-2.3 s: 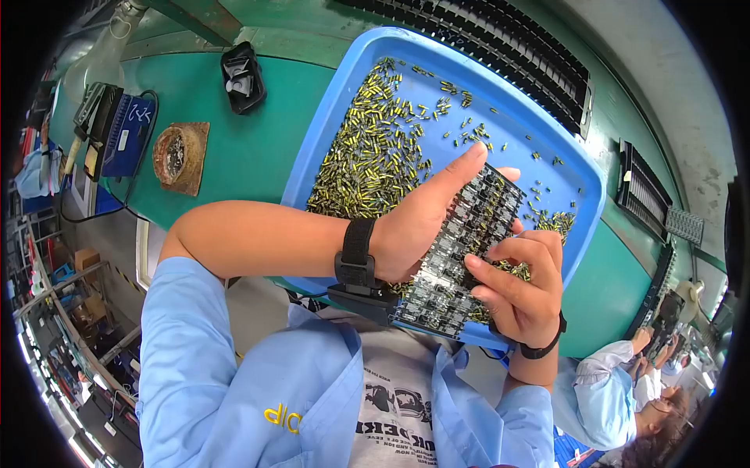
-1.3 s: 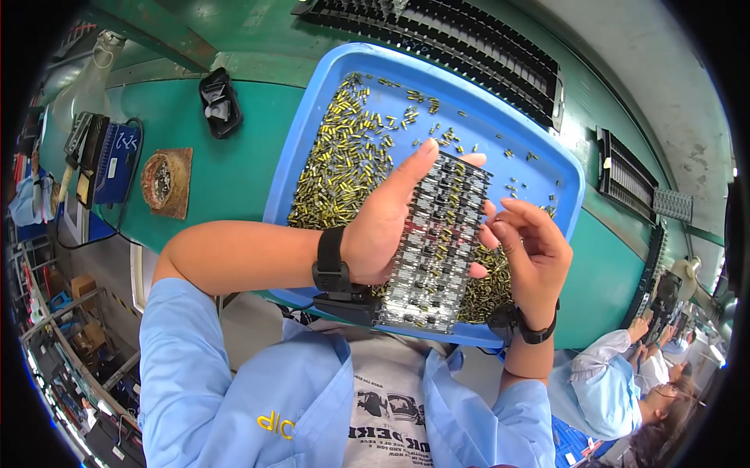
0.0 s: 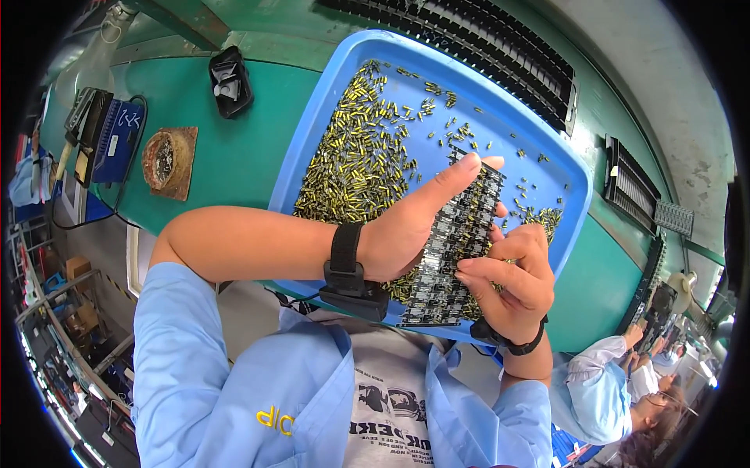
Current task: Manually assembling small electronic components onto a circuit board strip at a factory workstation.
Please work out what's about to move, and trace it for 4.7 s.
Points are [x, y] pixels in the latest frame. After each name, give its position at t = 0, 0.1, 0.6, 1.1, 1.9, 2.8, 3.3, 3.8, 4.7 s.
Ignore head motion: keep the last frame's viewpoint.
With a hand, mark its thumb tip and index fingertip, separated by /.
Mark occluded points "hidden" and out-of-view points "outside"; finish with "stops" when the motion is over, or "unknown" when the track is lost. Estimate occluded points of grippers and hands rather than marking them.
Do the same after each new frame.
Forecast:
circuit board strip: [455, 242] [453, 242] [453, 242] [453, 242] [447, 235] [446, 227] [446, 239] [447, 243] [447, 245]
left hand: [457, 154]/[500, 168] [458, 155]/[500, 169] [462, 155]/[499, 168] [467, 157]/[500, 171] [437, 128]/[505, 158] [434, 126]/[493, 152] [454, 148]/[491, 163] [464, 154]/[492, 169] [462, 152]/[495, 173]
right hand: [459, 275]/[463, 264] [459, 277]/[463, 264] [457, 278]/[460, 265] [457, 277]/[459, 266] [487, 257]/[489, 234] [508, 227]/[510, 213] [476, 266]/[475, 262] [467, 286]/[454, 270] [460, 291]/[443, 279]

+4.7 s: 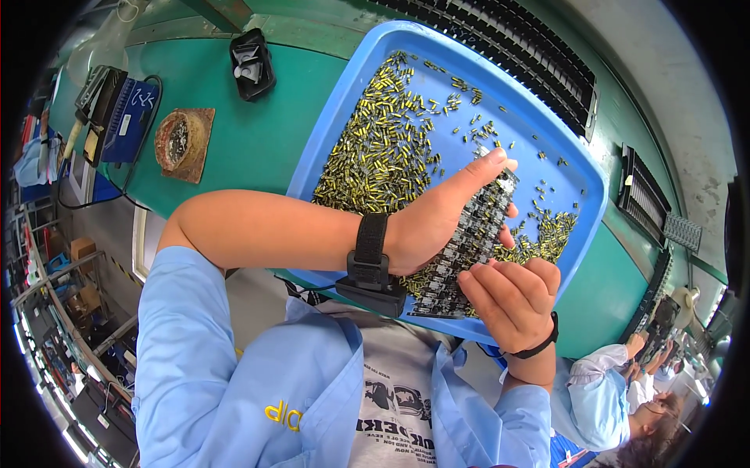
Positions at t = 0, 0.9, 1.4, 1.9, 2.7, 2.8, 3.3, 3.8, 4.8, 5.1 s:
circuit board strip: [468, 242] [469, 240] [466, 223] [464, 215] [466, 214] [467, 216] [477, 215] [470, 189] [464, 192] [462, 197]
left hand: [489, 150]/[518, 174] [491, 151]/[518, 176] [462, 121]/[512, 159] [447, 110]/[511, 153] [447, 106]/[517, 162] [453, 109]/[515, 161] [443, 97]/[532, 149] [425, 87]/[525, 146] [433, 95]/[517, 155] [439, 102]/[512, 161]
right hand: [476, 289]/[463, 276] [474, 290]/[463, 274] [449, 324]/[469, 266] [449, 312]/[468, 260] [450, 310]/[472, 260] [450, 310]/[473, 260] [497, 276]/[493, 261] [509, 251]/[522, 230] [522, 228]/[526, 217] [517, 237]/[522, 224]

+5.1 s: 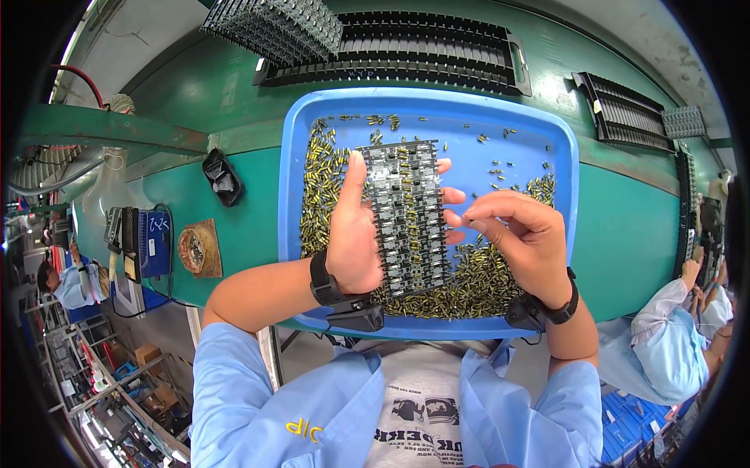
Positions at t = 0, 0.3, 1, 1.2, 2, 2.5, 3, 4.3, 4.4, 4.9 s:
circuit board strip: [407, 218] [413, 223] [422, 224] [424, 223] [423, 224] [423, 223] hidden [417, 217] [416, 216] [387, 223]
left hand: [349, 153]/[443, 163] [356, 156]/[448, 171] [365, 153]/[459, 171] [371, 154]/[462, 175] stops
right hand: [475, 230]/[470, 217] [471, 235]/[470, 223] [449, 278]/[443, 270] [448, 278]/[439, 273] [448, 276]/[431, 275] [451, 281]/[430, 284] [448, 285]/[428, 278] [443, 305]/[425, 287] [443, 304]/[424, 285] [441, 280]/[439, 262]

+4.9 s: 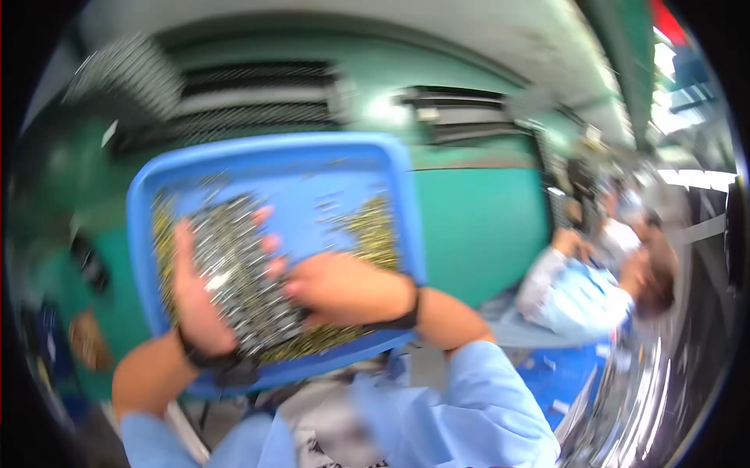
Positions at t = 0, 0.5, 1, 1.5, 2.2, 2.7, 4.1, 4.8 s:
circuit board strip: [243, 275] [234, 273] [231, 272] [233, 274] [251, 271] [263, 270] [270, 267] [272, 265]
left hand: [184, 220]/[265, 211] [194, 212]/[251, 205] [192, 212]/[247, 203] [196, 217]/[249, 207] [189, 217]/[272, 211] [199, 212]/[287, 208] [212, 211]/[293, 215] [214, 210]/[296, 213]
right hand: [313, 316]/[306, 299] [289, 318]/[292, 310] [288, 287]/[290, 289] [290, 260]/[287, 250] [311, 256]/[303, 246] [323, 267]/[319, 257] [321, 325]/[300, 325] [322, 324]/[297, 325]

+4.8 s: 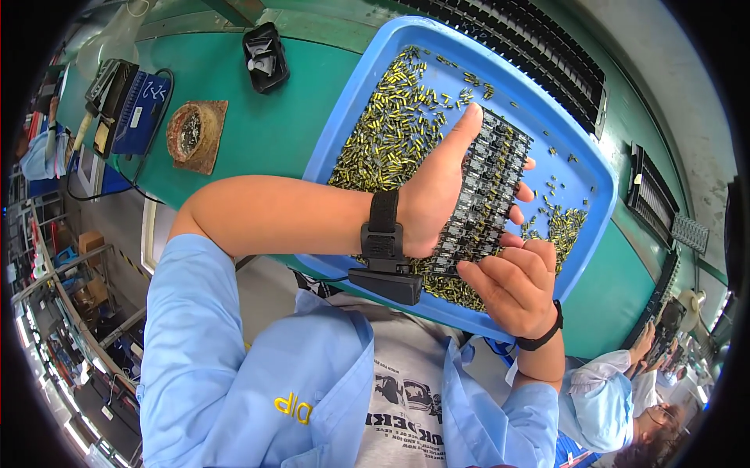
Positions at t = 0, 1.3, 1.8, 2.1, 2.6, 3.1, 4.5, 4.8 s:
circuit board strip: [482, 193] [480, 194] [476, 192] [481, 198] [473, 176] [532, 175] [644, 200] [644, 200]
left hand: [465, 103]/[530, 166] [462, 104]/[530, 166] [460, 104]/[527, 164] [454, 102]/[525, 163] [436, 89]/[514, 135] [448, 92]/[516, 134] unknown
right hand: [479, 277]/[467, 265] [482, 260]/[480, 253] [476, 257]/[481, 251] [488, 264]/[508, 244] [437, 259]/[527, 205] [513, 235]/[579, 192] outside outside

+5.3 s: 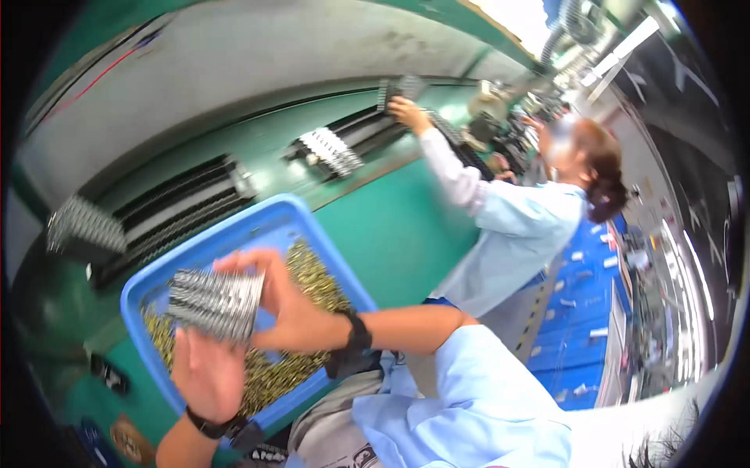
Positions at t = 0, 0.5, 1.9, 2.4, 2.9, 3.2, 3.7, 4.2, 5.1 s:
circuit board strip: [216, 304] [218, 308] [250, 338] [259, 346] [261, 351] [262, 352] [264, 352] [255, 355] [230, 344]
left hand: [173, 331]/[203, 300] [194, 311]/[216, 292] [223, 331]/[270, 306] [232, 338]/[273, 310] [235, 342]/[280, 316] [232, 339]/[282, 319] [239, 343]/[274, 314] [219, 343]/[273, 325] [193, 324]/[218, 285]
right hand: [241, 345]/[229, 263] [308, 346]/[297, 337] [260, 291]/[251, 280] [262, 301]/[254, 290] [263, 301]/[255, 291] [263, 299]/[254, 290] [273, 303]/[255, 293] [265, 312]/[244, 298] [266, 327]/[264, 322]

